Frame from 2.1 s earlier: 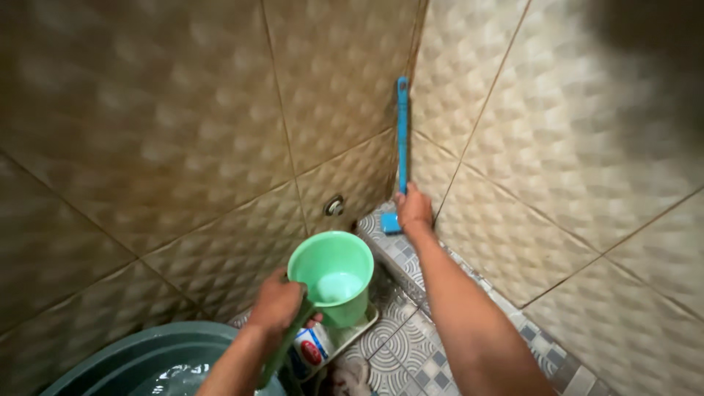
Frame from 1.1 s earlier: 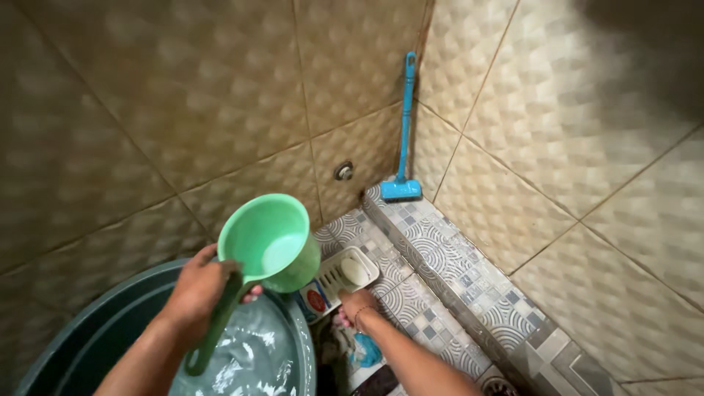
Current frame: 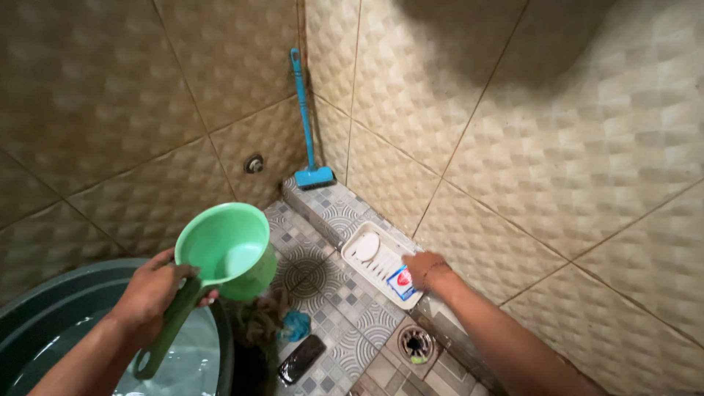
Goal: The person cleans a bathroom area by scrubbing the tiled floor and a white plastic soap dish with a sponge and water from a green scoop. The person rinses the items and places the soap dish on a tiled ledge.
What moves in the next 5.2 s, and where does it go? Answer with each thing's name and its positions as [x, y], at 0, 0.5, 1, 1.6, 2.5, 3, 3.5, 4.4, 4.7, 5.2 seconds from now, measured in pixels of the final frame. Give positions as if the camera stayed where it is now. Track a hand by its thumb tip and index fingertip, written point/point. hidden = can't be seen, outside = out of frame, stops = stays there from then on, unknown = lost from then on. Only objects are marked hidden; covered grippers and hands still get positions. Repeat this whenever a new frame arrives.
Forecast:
green plastic water scoop: [222, 257] [223, 249] [215, 259] [241, 259] [313, 255] [337, 242] [320, 252] [292, 248] [298, 246] [285, 248]
white slotted plastic soap dish: [385, 265] [385, 263] [382, 269] [387, 276] [391, 242] [401, 246] [391, 249] [405, 249] stops
blue and red soap packet: [403, 282] [404, 282] [402, 283] [407, 292] [387, 255] [396, 262] [392, 264] [326, 330] stops
white oval soap bar: [366, 246] [368, 244] [363, 249] [369, 253] [361, 223] [374, 228] [364, 233] [366, 234] [366, 233] [376, 235]
left hand: [193, 265]/[198, 252] [194, 259]/[198, 246] [189, 267]/[194, 255] [216, 268]/[220, 252] [295, 268]/[290, 250] [321, 257]/[311, 243] [303, 266]/[297, 250] [277, 264]/[269, 248] [281, 264]/[272, 248] [271, 266]/[263, 249]
right hand: [417, 275]/[409, 264] [414, 265]/[412, 261] [410, 265]/[407, 261] [414, 276]/[411, 267] [388, 262]/[380, 238] [409, 270]/[383, 245] [408, 270]/[386, 250] [346, 290]/[344, 272] [362, 251]/[361, 229] [371, 242]/[378, 231]

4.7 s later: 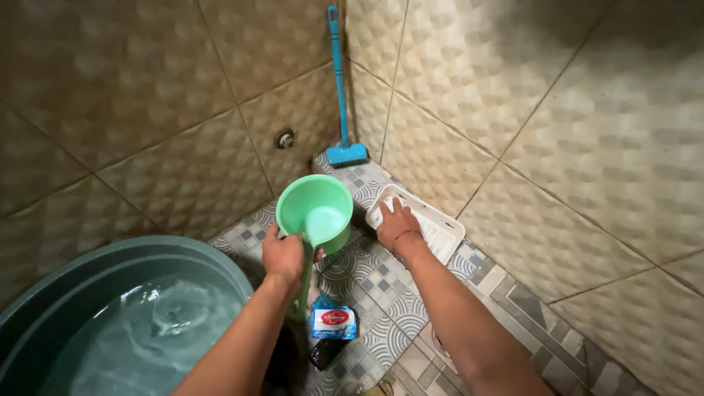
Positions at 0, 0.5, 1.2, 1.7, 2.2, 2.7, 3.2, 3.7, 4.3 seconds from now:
green plastic water scoop: [315, 217] [302, 218] [320, 211] [178, 243] [139, 305] [292, 167] [316, 189] [307, 166] [353, 239]
white oval soap bar: [385, 209] [396, 212] [342, 284] [360, 280] [335, 294] stops
left hand: [296, 234]/[288, 217] [286, 235]/[279, 217] [313, 233]/[293, 200] [223, 296]/[159, 256] [158, 332]/[107, 303] [296, 208]/[251, 160] [319, 220]/[290, 169] [299, 191]/[271, 148] [357, 252]/[348, 251]
right hand: [380, 227]/[381, 204] [391, 218]/[399, 208] [334, 288]/[334, 282] [348, 267]/[352, 260] [287, 245]/[283, 244] [365, 160]/[358, 161] [350, 174]/[358, 183] [339, 166]/[337, 176] [382, 225]/[388, 213]

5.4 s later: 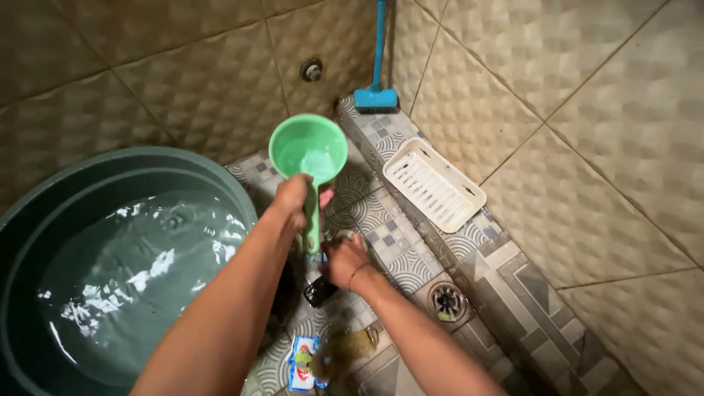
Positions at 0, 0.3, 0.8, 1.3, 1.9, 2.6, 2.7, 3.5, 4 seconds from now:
green plastic water scoop: [308, 156] [302, 181] [299, 185] [329, 181] [303, 195] stops
white slotted plastic soap dish: [433, 185] [433, 185] [433, 185] [433, 185] [417, 197] [412, 204] stops
small black scrub brush: [321, 290] [321, 290] [311, 284] [363, 227] [384, 219] [409, 223] [404, 225] [394, 234] [409, 200]
left hand: [310, 176]/[319, 176] [300, 199]/[315, 203] [303, 209]/[307, 213] [323, 217]/[309, 203] [341, 201]/[318, 172] [366, 214]/[332, 181] [369, 215]/[340, 190] [362, 209]/[364, 201] [362, 212]/[368, 206]
right hand: [325, 261]/[328, 248] [344, 218]/[347, 206] [325, 294]/[319, 271] [369, 199]/[355, 207] [385, 233]/[392, 208] [409, 226]/[415, 208] [405, 226]/[411, 209] [410, 232]/[397, 216] [411, 215]/[402, 196]

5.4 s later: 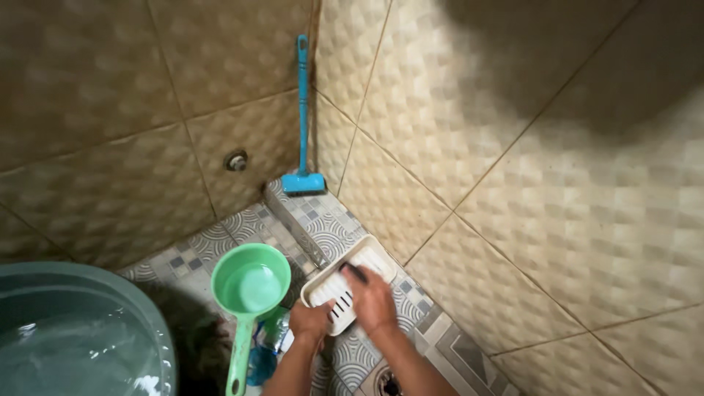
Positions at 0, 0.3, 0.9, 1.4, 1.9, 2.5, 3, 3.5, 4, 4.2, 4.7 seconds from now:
white slotted plastic soap dish: [349, 284] [348, 277] [345, 275] [344, 278] [345, 276] [341, 265] [328, 269] [325, 264] [280, 182] [261, 187] [267, 181]
small black scrub brush: [354, 273] [369, 253] [366, 293] [384, 278] [369, 292] [365, 299] [359, 297] [324, 315] [278, 246] [309, 230] [278, 241]
left hand: [332, 300]/[317, 299] [331, 294]/[313, 293] [321, 292]/[312, 289] [324, 293]/[310, 293] [322, 289]/[308, 292] [331, 293]/[324, 291] [315, 256]/[323, 254] [298, 247]/[315, 253] [254, 172]/[271, 190] [233, 174]/[254, 189] [234, 171]/[255, 192]
right hand: [355, 275]/[351, 261] [366, 263]/[362, 250] [361, 296]/[359, 283] [365, 288]/[363, 285] [363, 297]/[362, 286] [352, 309]/[356, 288] [350, 313]/[357, 271] [345, 335]/[314, 323] [300, 250]/[274, 243] [306, 236]/[290, 230] [285, 240]/[279, 224]

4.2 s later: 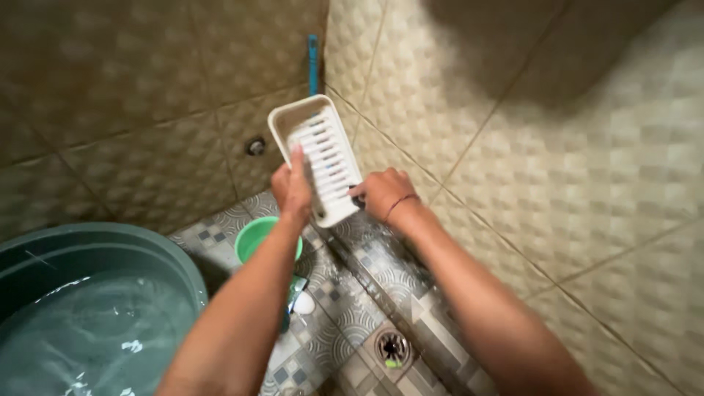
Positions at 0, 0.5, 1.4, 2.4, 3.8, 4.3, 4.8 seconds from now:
white slotted plastic soap dish: [319, 160] [325, 154] [342, 191] [325, 227] [334, 216] [337, 240] [342, 222]
small black scrub brush: [359, 197] [334, 204] [336, 163] [356, 184] [396, 212] [402, 230] [394, 214]
left hand: [299, 146]/[311, 162] [301, 142]/[312, 165] [321, 170]/[328, 173] [304, 208]/[320, 177] [327, 211]/[331, 202] [334, 222]/[357, 244] [285, 203]/[310, 218]
right hand: [356, 202]/[342, 197] [340, 202]/[334, 190] [342, 165]/[337, 153] [350, 200]/[339, 182] [402, 197]/[394, 201] [386, 216]/[380, 222] [377, 214]/[403, 197]

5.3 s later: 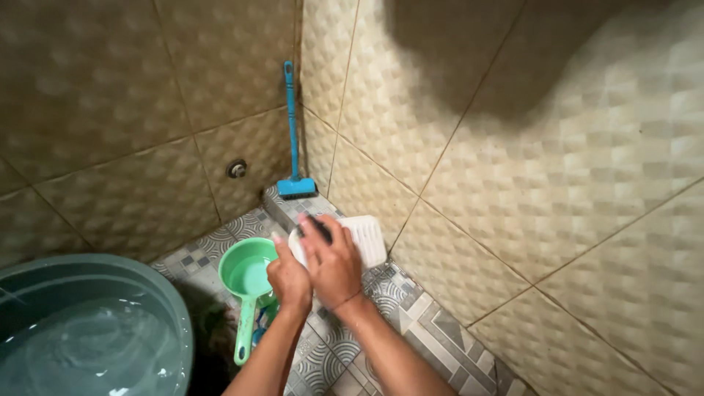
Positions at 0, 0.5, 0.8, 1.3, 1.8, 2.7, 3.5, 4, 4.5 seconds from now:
white slotted plastic soap dish: [339, 244] [332, 244] [332, 247] [323, 262] [314, 240] [333, 251] [326, 279] [325, 266] [323, 245]
small black scrub brush: [317, 230] [323, 230] [320, 240] [351, 231] [346, 258] [345, 278] [350, 304] [346, 249] [369, 259]
left hand: [280, 236]/[301, 265] [282, 236]/[295, 265] [284, 243]/[295, 269] [273, 248]/[291, 269] [261, 249]/[280, 247] [292, 268]/[312, 250] [284, 246]/[319, 255] [307, 241]/[321, 269] [359, 306]/[351, 290]
right hand: [329, 226]/[331, 216] [326, 241]/[321, 221] [328, 244]/[323, 224] [325, 247]/[322, 226] [343, 256]/[341, 250] [352, 264]/[359, 244] [340, 306]/[336, 285] [333, 266]/[329, 246] [347, 268]/[353, 242]

